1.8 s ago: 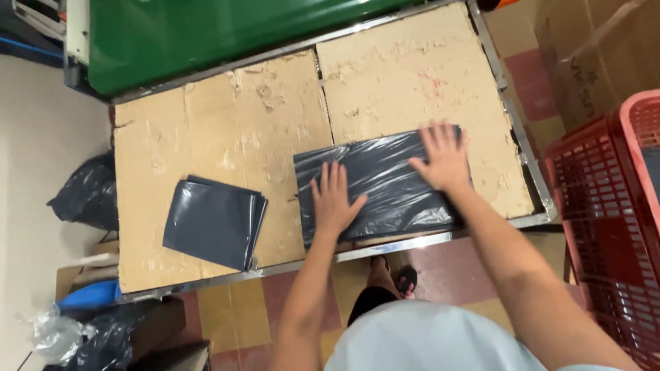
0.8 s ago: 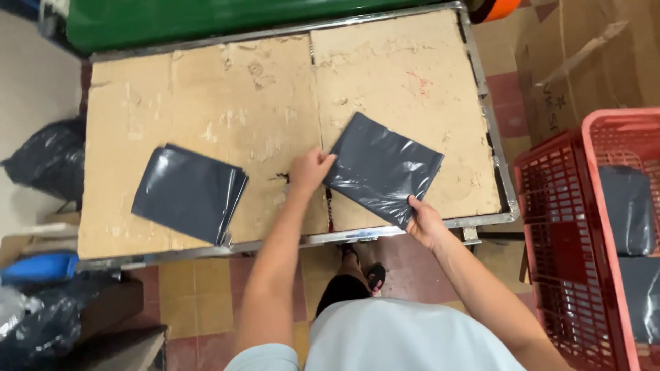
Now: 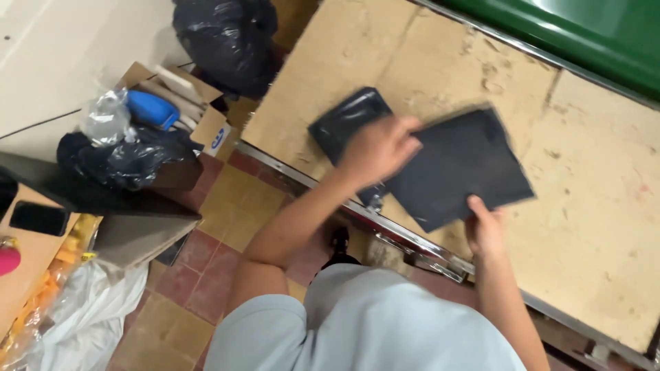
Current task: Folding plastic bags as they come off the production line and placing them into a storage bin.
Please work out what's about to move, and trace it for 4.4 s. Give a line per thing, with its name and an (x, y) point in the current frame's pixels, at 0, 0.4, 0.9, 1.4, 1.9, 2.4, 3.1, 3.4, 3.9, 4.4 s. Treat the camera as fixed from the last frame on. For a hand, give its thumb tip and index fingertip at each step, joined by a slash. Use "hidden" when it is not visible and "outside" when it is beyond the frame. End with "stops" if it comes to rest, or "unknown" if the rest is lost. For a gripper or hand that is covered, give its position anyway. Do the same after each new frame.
black plastic bag: (459, 168) (376, 139) (372, 146) (473, 199) outside outside outside hidden hidden hidden
left hand: (418, 144)/(419, 127) (346, 104)/(338, 92) (359, 115)/(345, 101) (495, 179)/(502, 180) (637, 289)/(648, 280) (649, 305)/(650, 299) (601, 287)/(597, 284) (486, 237)/(486, 238) (345, 168)/(342, 170) (363, 148)/(359, 128)
right hand: (472, 194)/(479, 184) (398, 163)/(407, 157) (342, 190)/(346, 163) (495, 216)/(518, 184) outside outside outside (645, 309)/outside (463, 206)/(499, 200) (460, 210)/(490, 201)

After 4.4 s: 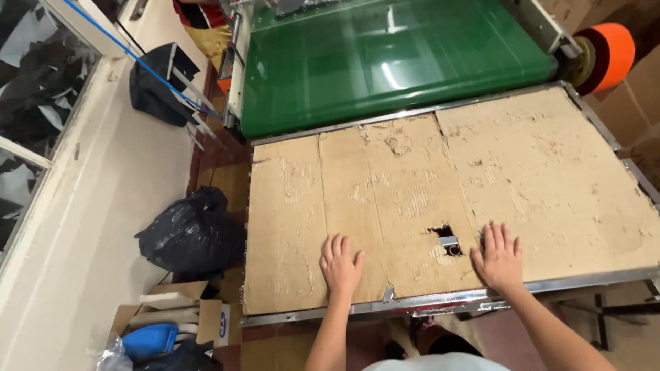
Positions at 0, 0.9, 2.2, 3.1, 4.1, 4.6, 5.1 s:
black plastic bag: outside outside hidden hidden (329, 63) (329, 139) (347, 241)
black plastic bag: outside outside hidden hidden (466, 49) (497, 126) (503, 177)
left hand: (361, 255)/(348, 241) (353, 234)/(348, 237) (354, 230)/(345, 221) (349, 157)/(347, 160) (318, 126)/(326, 134) (326, 215)/(321, 224) (328, 332)/(297, 309)
right hand: (470, 249)/(484, 226) (471, 222)/(485, 219) (468, 222)/(480, 204) (483, 148)/(481, 145) (479, 91)/(470, 106) (510, 258)/(516, 268) (436, 284)/(437, 281)

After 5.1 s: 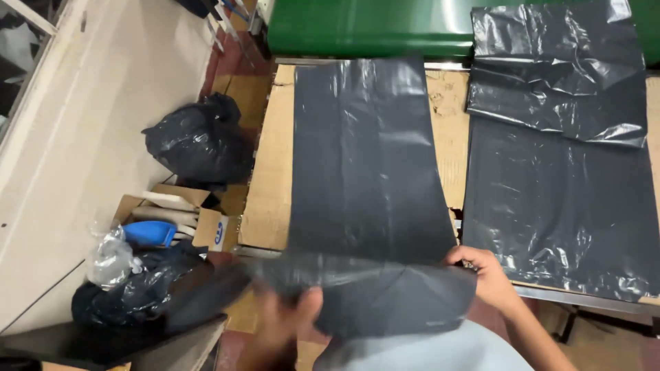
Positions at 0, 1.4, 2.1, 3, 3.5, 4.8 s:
black plastic bag: (363, 201) (370, 157) (372, 191) (374, 186) (379, 200) (353, 198)
black plastic bag: (559, 149) (559, 149) (559, 149) (559, 149) (559, 149) (571, 141)
left hand: (321, 289)/(295, 260) (373, 157)/(365, 146) (296, 151)/(302, 155) (317, 238)/(316, 229) (340, 185)/(343, 184) (501, 249)/(517, 233)
right hand: (444, 268)/(446, 265) (402, 99)/(407, 73) (427, 216)/(426, 208) (357, 237)/(361, 206) (405, 226)/(400, 229) outside

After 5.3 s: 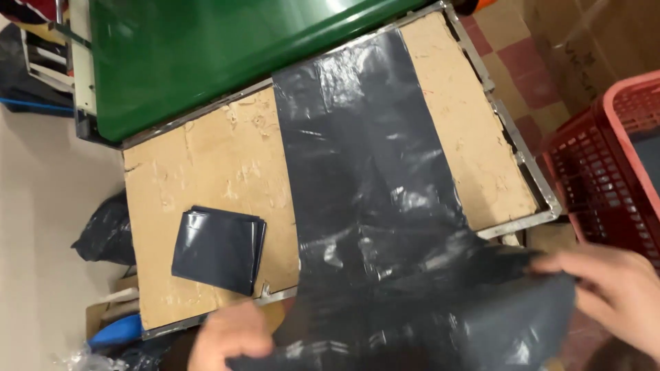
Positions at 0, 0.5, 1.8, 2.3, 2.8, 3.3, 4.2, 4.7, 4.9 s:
black plastic bag: (376, 211) (365, 146) (361, 177) (363, 182) (367, 179) (396, 194) (358, 214) (211, 246) (214, 246)
left hand: (262, 292)/(276, 307) (269, 110)/(264, 117) (273, 152)/(292, 151) (349, 166)/(335, 146) (330, 243)/(325, 235) (337, 175)/(348, 188) (302, 237)/(293, 241) (165, 244)/(157, 248) (181, 237)/(168, 238)
right hand: (541, 273)/(520, 262) (400, 72)/(409, 71) (417, 170)/(413, 168) (367, 161)/(363, 144) (368, 214)/(364, 180) (423, 217)/(422, 225) (385, 216)/(392, 210) (241, 249)/(245, 241) (240, 251)/(249, 232)

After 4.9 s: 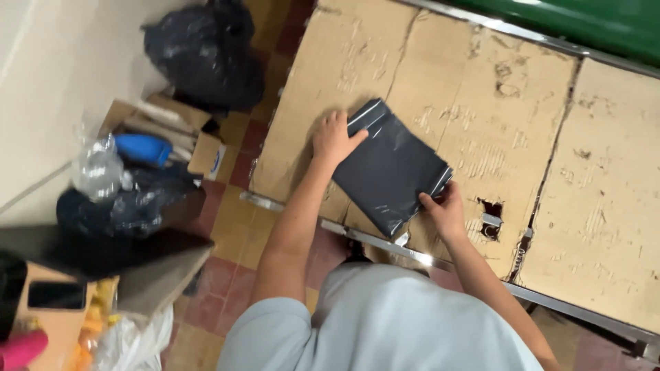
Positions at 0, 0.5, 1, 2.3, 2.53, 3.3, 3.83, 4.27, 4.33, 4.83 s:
black plastic bag: (390, 167) (478, 212) outside outside outside outside outside hidden hidden hidden
left hand: (365, 133)/(344, 122) (457, 183)/(457, 163) outside outside outside outside outside (599, 359)/(581, 353) (568, 344)/(552, 340) (408, 293)/(401, 293)
right hand: (420, 194)/(438, 181) (489, 214)/(518, 168) outside outside outside outside outside outside (628, 298)/(641, 281) (536, 253)/(564, 244)

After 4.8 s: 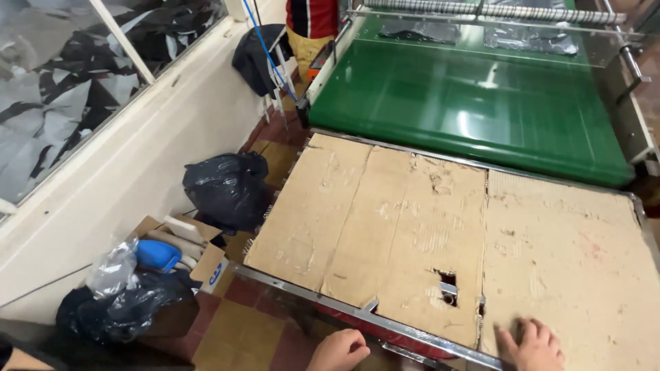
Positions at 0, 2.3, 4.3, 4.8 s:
black plastic bag: (420, 30) (420, 30) (348, 245) (366, 222)
left hand: (367, 349)/(362, 352) (397, 197)/(395, 200) unknown
right hand: (499, 327)/(524, 319) (501, 231)/(500, 229) (412, 311)/(420, 283) (407, 236)/(414, 239)

